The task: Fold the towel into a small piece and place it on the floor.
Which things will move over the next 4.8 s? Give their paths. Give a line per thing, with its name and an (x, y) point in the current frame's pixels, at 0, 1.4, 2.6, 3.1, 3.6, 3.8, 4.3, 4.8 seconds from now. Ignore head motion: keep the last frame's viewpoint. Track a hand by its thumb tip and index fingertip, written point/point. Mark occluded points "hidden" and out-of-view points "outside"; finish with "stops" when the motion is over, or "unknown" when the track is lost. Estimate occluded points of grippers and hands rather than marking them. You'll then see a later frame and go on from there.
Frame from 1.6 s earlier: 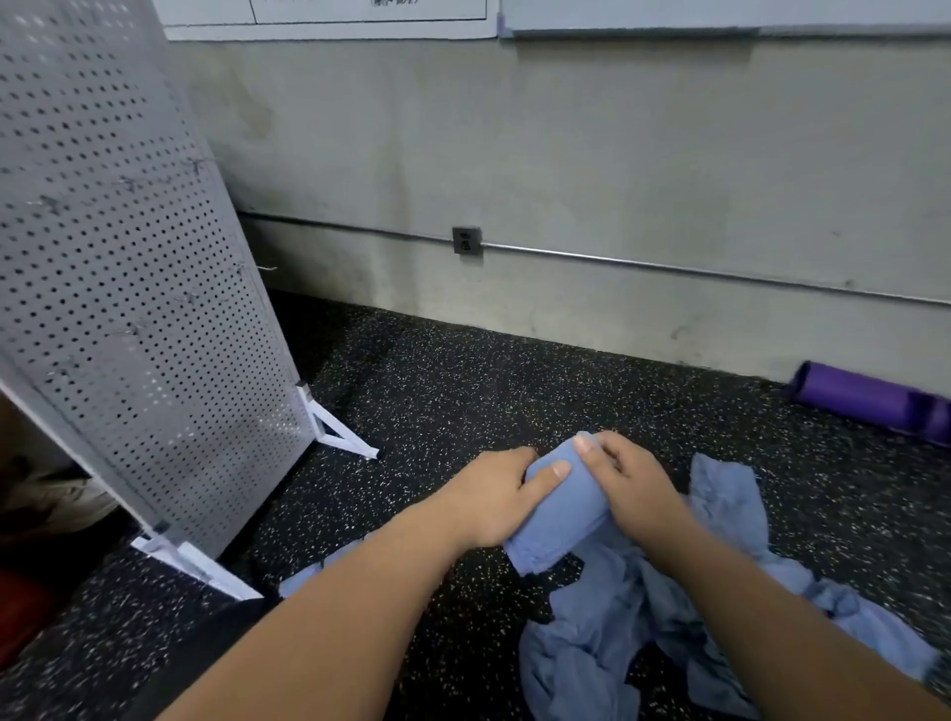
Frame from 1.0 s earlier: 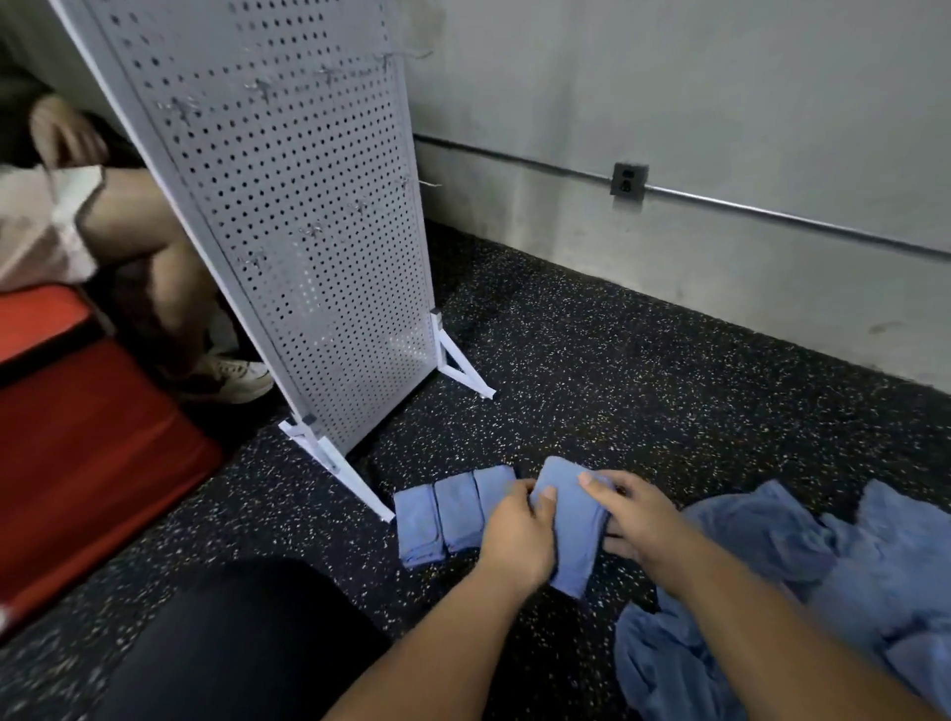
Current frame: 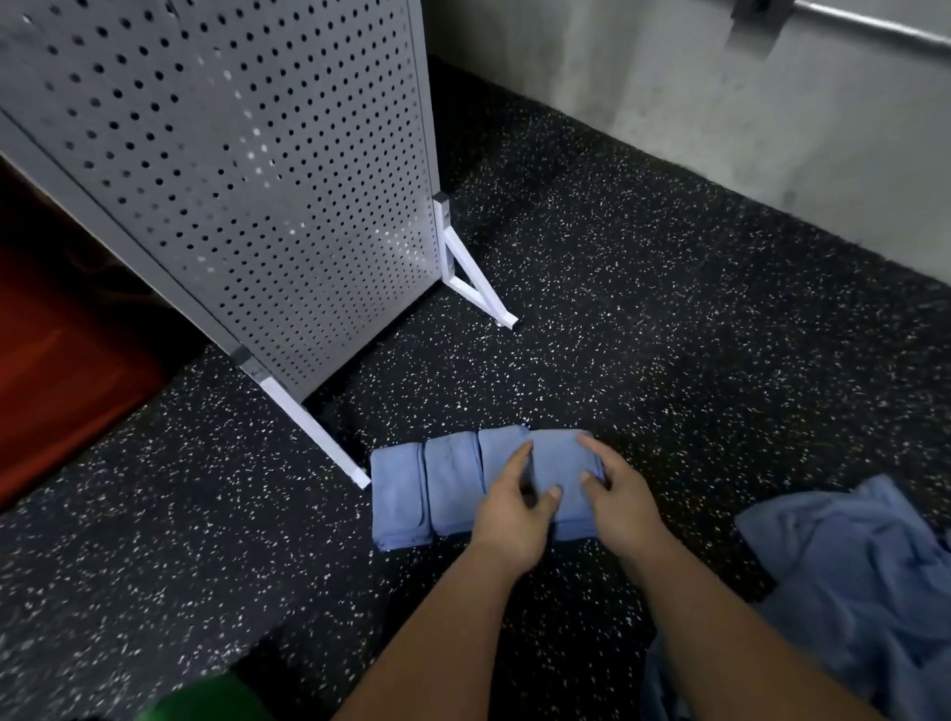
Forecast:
folded blue towel: (565, 480) (587, 482) stops
blue towel with logo: (660, 684) (660, 684) outside outside outside outside hidden outside
left hand: (559, 487)/(531, 441) (614, 555)/(610, 496) outside/(723, 688) outside outside outside unknown
right hand: (587, 473)/(575, 439) (648, 536)/(658, 484) outside outside outside outside unknown

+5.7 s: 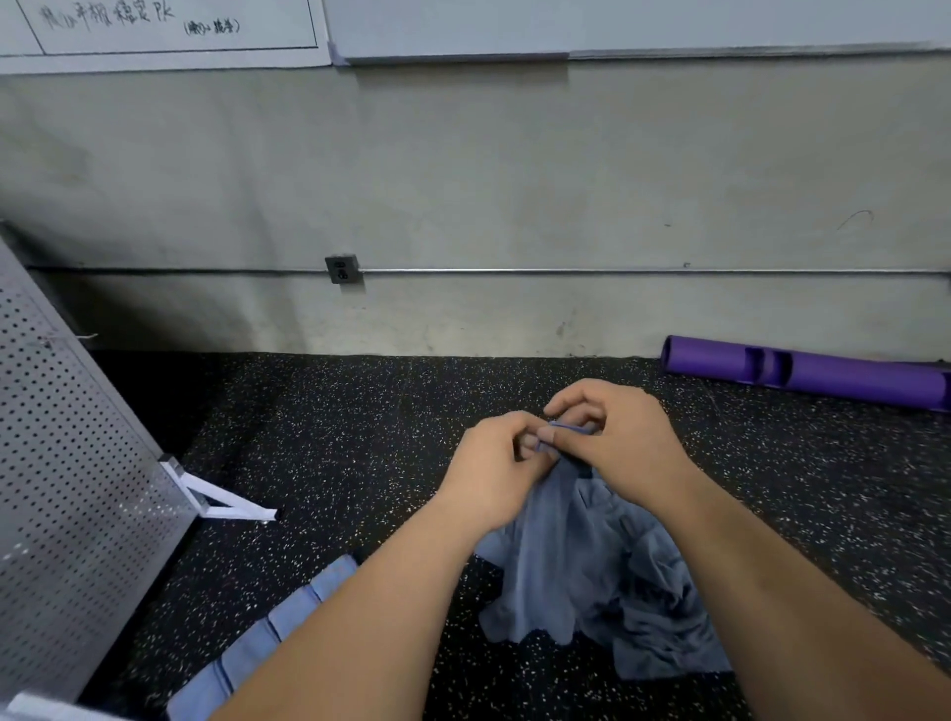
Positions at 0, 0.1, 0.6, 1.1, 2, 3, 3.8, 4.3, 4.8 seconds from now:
blue towel with logo: (550, 547) (543, 544) (538, 538) (524, 543) (522, 497) (542, 515) (515, 524) (549, 527) (522, 523)
left hand: (549, 453)/(552, 445) (548, 442)/(545, 440) (533, 432)/(546, 424) (530, 437)/(535, 440) (420, 389)/(423, 391) (474, 405)/(477, 402) (497, 420)/(499, 427) (541, 459)/(541, 453) (496, 434)/(492, 443)
right hand: (543, 433)/(549, 415) (549, 438)/(549, 409) (551, 436)/(565, 421) (542, 458)/(553, 434) (584, 441)/(589, 437) (589, 442)/(590, 444) (580, 460)/(583, 455) (555, 451)/(549, 447) (585, 453)/(584, 458)

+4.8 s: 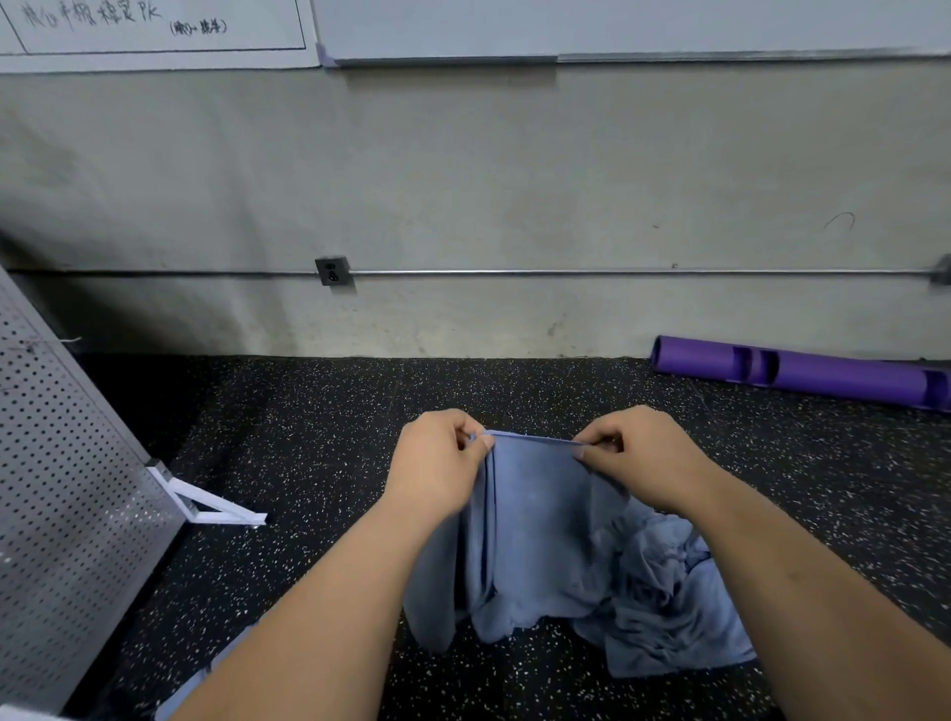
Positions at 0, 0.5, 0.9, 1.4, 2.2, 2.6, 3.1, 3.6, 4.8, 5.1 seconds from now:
blue towel with logo: (513, 523) (515, 507) (539, 538) (522, 524) (526, 527) (536, 537) (511, 521) (518, 494) (530, 485) (534, 482)
left hand: (486, 435)/(483, 443) (474, 426)/(473, 419) (501, 447)/(500, 425) (514, 452)/(520, 419) (531, 444)/(525, 426) (533, 444)/(538, 441) (488, 412)/(493, 417) (392, 398)/(394, 401) stops
right hand: (575, 452)/(574, 458) (590, 424)/(573, 423) (557, 445)/(554, 439) (547, 428)/(545, 432) (547, 443)/(547, 439) (544, 443)/(551, 439) (555, 474)/(554, 456) (620, 478)/(633, 471) (672, 432)/(671, 423) (680, 414)/(677, 403)

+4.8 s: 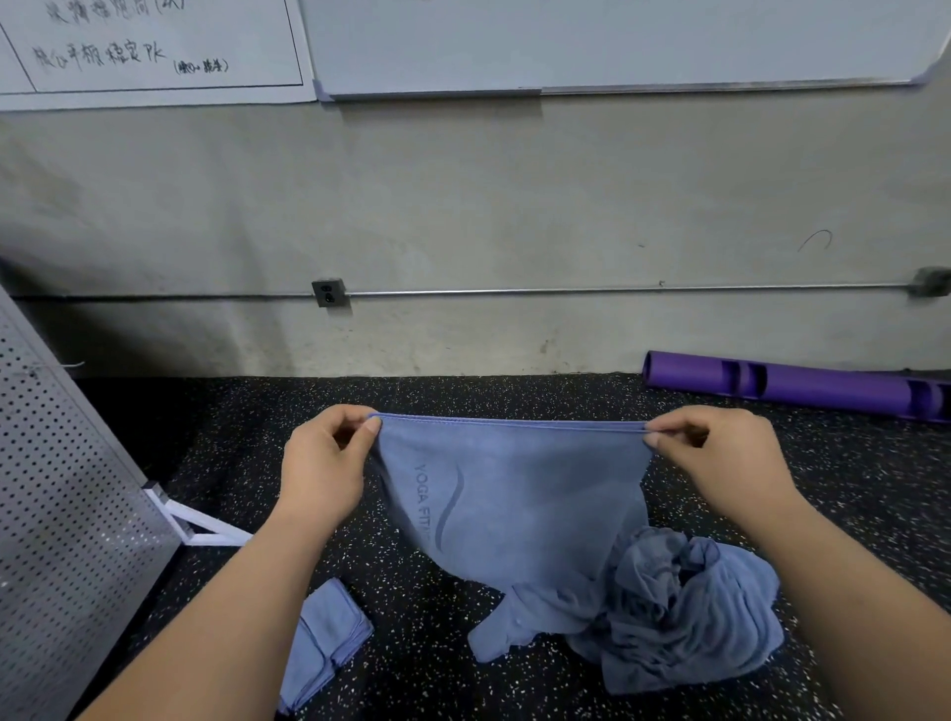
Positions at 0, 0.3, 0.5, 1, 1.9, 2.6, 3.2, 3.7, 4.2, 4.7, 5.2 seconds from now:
blue towel with logo: (517, 498) (521, 494) (526, 478) (533, 473) (507, 480) (511, 476) (548, 497) (542, 495) (515, 515) (507, 531) (508, 540)
left hand: (372, 420)/(376, 420) (379, 419)/(382, 416) (372, 410)/(377, 408) (382, 412)/(386, 414) (375, 413)/(382, 422) (375, 419)/(376, 427) (406, 423)/(413, 431) (447, 427)/(449, 436) (497, 443)/(499, 448) (501, 452)/(505, 455) (473, 482)/(515, 459)
right hand: (652, 444)/(651, 435) (659, 426)/(655, 416) (666, 407)/(672, 402) (687, 394)/(687, 387) (662, 414)/(651, 403) (646, 430)/(645, 425) (682, 407)/(675, 413) (612, 418)/(614, 417) (536, 437)/(530, 432) (522, 451)/(513, 444) (517, 455)/(515, 443)

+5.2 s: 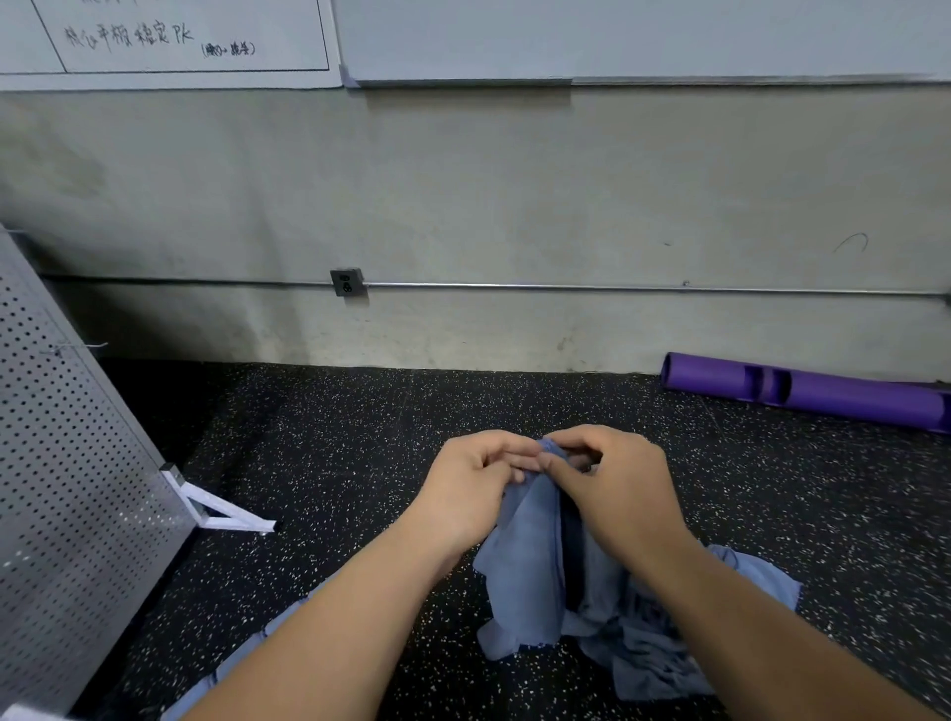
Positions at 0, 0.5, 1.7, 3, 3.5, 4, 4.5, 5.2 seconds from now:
blue towel with logo: (532, 543) (563, 507) (546, 504) (540, 512) (541, 528) (538, 510) (551, 525) (534, 554)
left hand: (497, 481)/(541, 460) (508, 488)/(510, 468) (475, 444)/(476, 445) (484, 464)/(477, 465) (476, 462)/(473, 463) (465, 435)/(479, 418) (491, 475)/(495, 422) (546, 480)/(545, 469)
right hand: (544, 455)/(542, 443) (601, 424)/(588, 410) (614, 440)/(603, 412) (612, 461)/(608, 453) (607, 470)/(608, 461) (607, 456)/(611, 440) (568, 466)/(577, 445) (553, 502)/(551, 487)

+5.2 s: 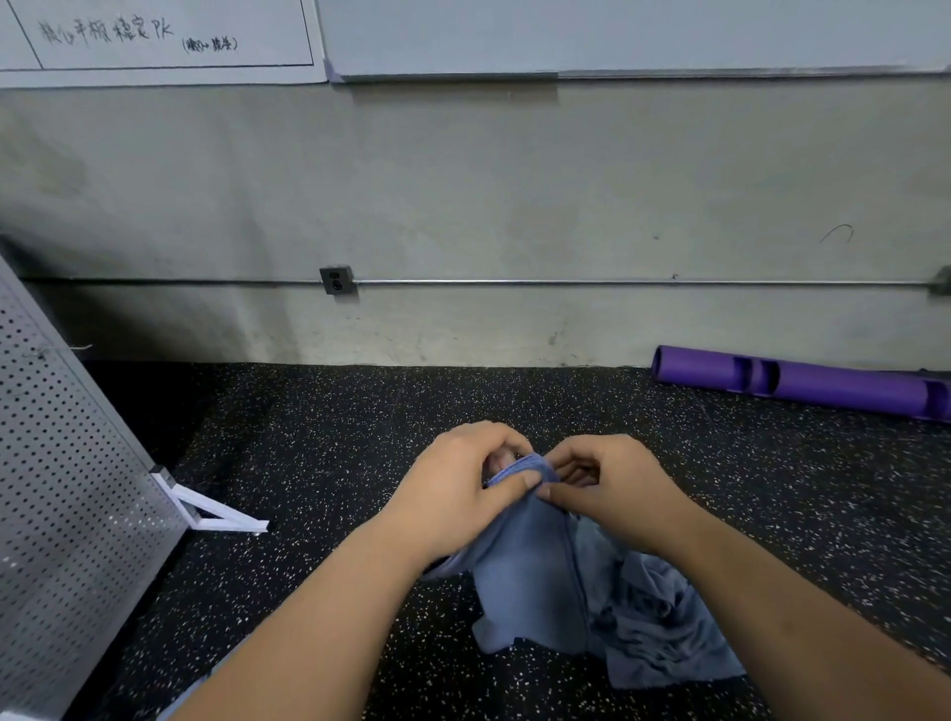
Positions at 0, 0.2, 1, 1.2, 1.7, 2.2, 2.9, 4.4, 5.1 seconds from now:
blue towel with logo: (523, 547) (535, 537) (497, 478) (495, 475) (530, 455) (543, 506) (544, 511) (511, 518) (494, 506)
left hand: (534, 473)/(533, 463) (525, 465)/(526, 462) (444, 397)/(446, 398) (407, 392)/(413, 396) (405, 407)/(423, 401) (549, 455)/(547, 420) (530, 435)/(537, 454) (530, 455)/(539, 455) (498, 437)/(506, 438)
right hand: (542, 495)/(540, 481) (534, 498)/(533, 481) (585, 510)/(579, 504) (596, 475)/(594, 477) (615, 421)/(611, 415) (556, 449)/(565, 441) (587, 448)/(586, 434) (563, 466)/(555, 455) (598, 424)/(590, 422)

